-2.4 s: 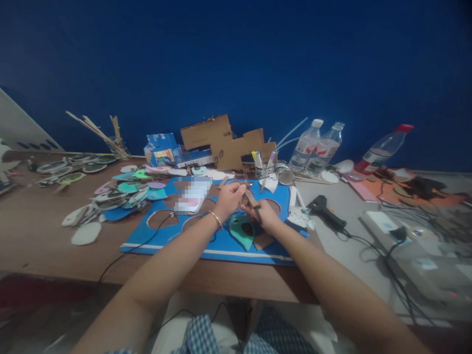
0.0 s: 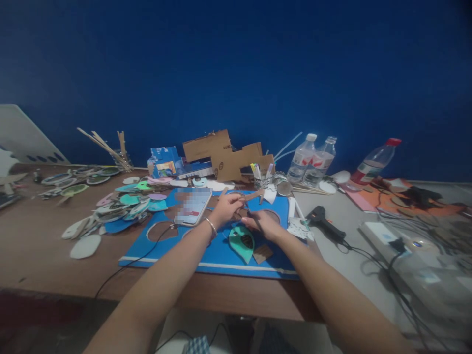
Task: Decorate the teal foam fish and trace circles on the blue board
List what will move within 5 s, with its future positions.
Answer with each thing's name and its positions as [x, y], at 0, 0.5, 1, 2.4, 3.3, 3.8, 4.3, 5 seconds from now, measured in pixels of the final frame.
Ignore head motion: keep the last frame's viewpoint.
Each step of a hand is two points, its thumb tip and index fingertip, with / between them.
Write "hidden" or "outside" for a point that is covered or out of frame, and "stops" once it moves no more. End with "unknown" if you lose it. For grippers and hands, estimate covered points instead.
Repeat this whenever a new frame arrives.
black-handled scissors: [251, 213] [251, 214] [250, 214] [251, 215] [251, 213] [281, 201] [260, 203] [261, 197]
brown cardboard strip: [251, 196] [252, 197] [252, 198] [254, 198] [248, 208] [245, 213] stops
left hand: [244, 200]/[239, 209] [246, 201]/[238, 212] [244, 199]/[242, 209] [247, 201]/[244, 211] [246, 198]/[244, 208] [231, 189]/[230, 199] [231, 192]/[230, 192] [230, 193]/[229, 192]
right hand: [241, 219]/[249, 227] [241, 221]/[249, 228] [241, 219]/[249, 229] [240, 218]/[252, 229] [242, 215]/[252, 228] [273, 196]/[271, 200] [251, 207]/[257, 204] [266, 207]/[266, 204]

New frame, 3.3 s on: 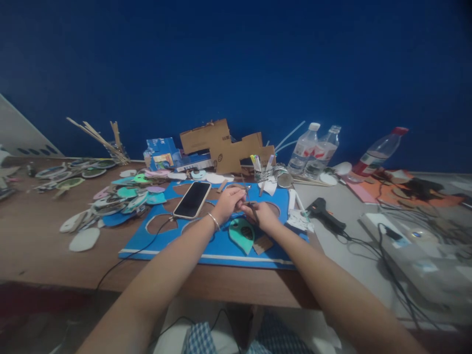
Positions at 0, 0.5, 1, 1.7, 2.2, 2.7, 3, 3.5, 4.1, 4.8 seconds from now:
black-handled scissors: [250, 206] [281, 193] [259, 195] [261, 190] [262, 190] [270, 189] [270, 189] [266, 192] stops
small cardboard cutout: hidden [229, 186] [227, 184] [226, 184] [231, 187] [239, 189] [239, 190] [242, 190] [245, 192] [246, 197]
left hand: [245, 190]/[243, 200] [230, 181]/[229, 192] [230, 184]/[229, 184] [229, 185]/[228, 184] [232, 187]/[231, 186] [240, 188]/[238, 194] [241, 191]/[240, 194] [242, 191]/[242, 191] [247, 191]/[243, 196] [248, 190]/[244, 194]
right hand: [241, 207]/[251, 220] [273, 188]/[271, 192] [251, 199]/[257, 196] [265, 199]/[266, 196] [264, 199]/[265, 197] [267, 196]/[266, 196] [263, 197]/[263, 197] [255, 200]/[257, 200] [249, 200]/[252, 200] [250, 202]/[248, 204]

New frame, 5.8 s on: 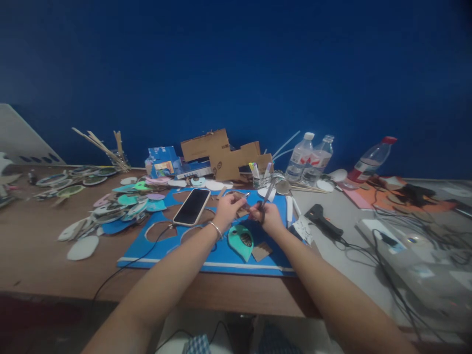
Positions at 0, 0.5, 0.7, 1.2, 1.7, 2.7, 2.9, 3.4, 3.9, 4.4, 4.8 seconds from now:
left hand: [246, 199]/[244, 203] [236, 194]/[243, 204] [235, 192]/[244, 202] [246, 201]/[243, 207] [248, 202]/[242, 207] [250, 202]/[248, 210] [250, 204]/[247, 213] [252, 209]/[247, 217] [252, 210]/[252, 213] [251, 208]/[252, 211] [251, 207]/[250, 208]
right hand: [250, 210]/[251, 214] [248, 212]/[251, 215] [249, 212]/[251, 215] [250, 211]/[252, 214] [252, 207]/[251, 204] [249, 208]/[250, 208] [250, 208]/[252, 209] [250, 207]/[254, 209] [251, 209]/[253, 205] stops

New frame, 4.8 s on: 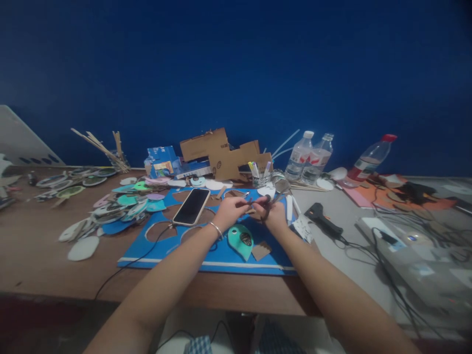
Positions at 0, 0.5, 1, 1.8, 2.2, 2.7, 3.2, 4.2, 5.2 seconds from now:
black-handled scissors: [269, 204] [256, 218] [253, 217] [260, 211] [266, 202] [266, 200] [268, 200] stops
right hand: [254, 204]/[256, 205] [250, 212]/[248, 213] [253, 209]/[248, 209] [248, 210]/[251, 211] [249, 206]/[253, 207] [249, 206]/[253, 207] unknown

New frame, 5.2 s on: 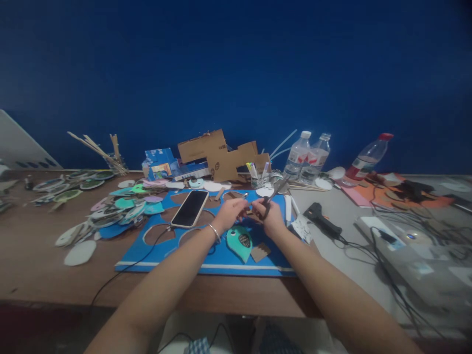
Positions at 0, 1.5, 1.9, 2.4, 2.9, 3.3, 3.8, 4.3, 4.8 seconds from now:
black-handled scissors: [269, 200] [248, 213] [255, 210] [254, 204] [262, 198] [262, 200] [266, 198] [261, 200] [263, 205]
small cardboard cutout: [249, 206] [239, 206] [236, 203] [230, 195] hidden hidden hidden hidden hidden
left hand: [246, 199]/[247, 211] [240, 198]/[239, 208] [235, 192]/[236, 201] [229, 192]/[232, 194] [232, 202]/[233, 206] [235, 200]/[235, 199] [241, 201]/[239, 200] [242, 202]/[242, 200] [250, 210]/[249, 209]
right hand: [253, 202]/[255, 206] [241, 218]/[253, 229] [245, 208]/[253, 219] [253, 213]/[254, 209] [259, 205]/[259, 203] [261, 207]/[260, 206] [260, 202]/[269, 200] [266, 198]/[267, 205] [270, 204]/[270, 208]

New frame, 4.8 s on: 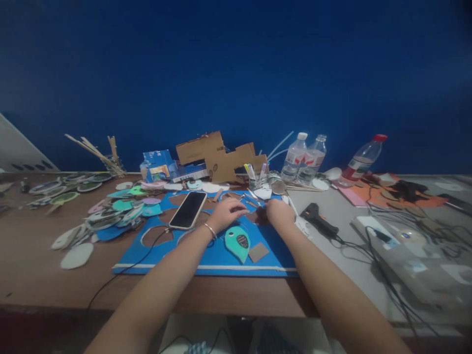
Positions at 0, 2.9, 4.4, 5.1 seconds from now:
black-handled scissors: [260, 206] [262, 210] [280, 172] [274, 193]
left hand: [247, 212]/[247, 211] [231, 200]/[233, 197] [236, 202]/[237, 208] [239, 212]/[235, 216]
right hand: [267, 205]/[268, 209] [330, 208]/[318, 201] [278, 180]/[281, 180] [265, 193]/[268, 195]

